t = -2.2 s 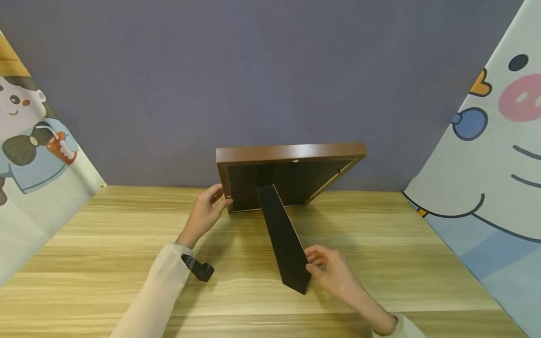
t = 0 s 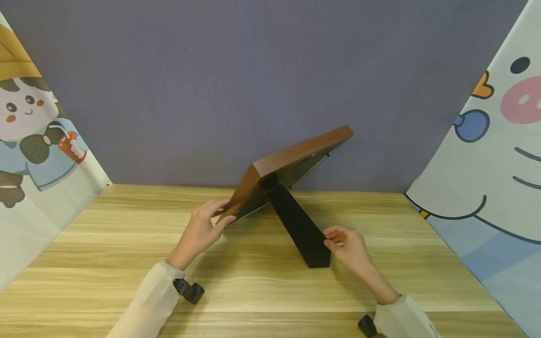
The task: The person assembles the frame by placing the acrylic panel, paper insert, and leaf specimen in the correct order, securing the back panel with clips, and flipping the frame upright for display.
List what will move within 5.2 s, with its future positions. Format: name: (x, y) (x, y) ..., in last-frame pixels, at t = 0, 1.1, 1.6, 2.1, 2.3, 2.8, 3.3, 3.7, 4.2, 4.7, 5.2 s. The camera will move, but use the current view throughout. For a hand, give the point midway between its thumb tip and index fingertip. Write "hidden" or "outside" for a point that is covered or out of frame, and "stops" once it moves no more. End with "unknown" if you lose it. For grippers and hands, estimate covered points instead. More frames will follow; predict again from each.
brown wooden picture frame with leaves: (277, 177) (279, 179) (280, 180) (281, 183) (282, 184) (281, 182) (282, 183) (281, 184) (280, 186) (280, 189) (279, 192)
left hand: (236, 211) (240, 216) (245, 222) (250, 228) (251, 231) (251, 230) (252, 234) (252, 236) (254, 241) (257, 244) (262, 248)
right hand: (327, 240) (326, 244) (329, 240) (331, 236) (332, 235) (330, 235) (328, 233) (324, 230) (307, 225) (305, 218) (305, 204)

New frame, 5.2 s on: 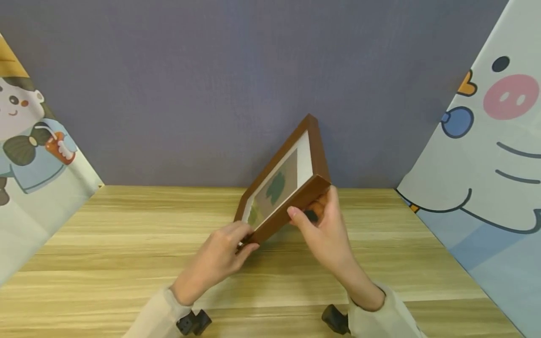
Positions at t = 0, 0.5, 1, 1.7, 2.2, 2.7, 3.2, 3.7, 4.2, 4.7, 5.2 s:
brown wooden picture frame with leaves: (275, 190) (276, 192) (277, 196) (283, 203) (282, 207) (280, 212) (276, 213) (273, 209) (274, 207) (274, 204) (273, 202)
left hand: (258, 245) (265, 246) (273, 250) (263, 224) (239, 190) (239, 191) (229, 195) (218, 203) (216, 214) (218, 221) (220, 222)
right hand: (300, 201) (308, 196) (312, 195) (330, 196) (335, 199) (338, 200) (341, 195) (343, 178) (341, 166) (331, 156) (330, 168)

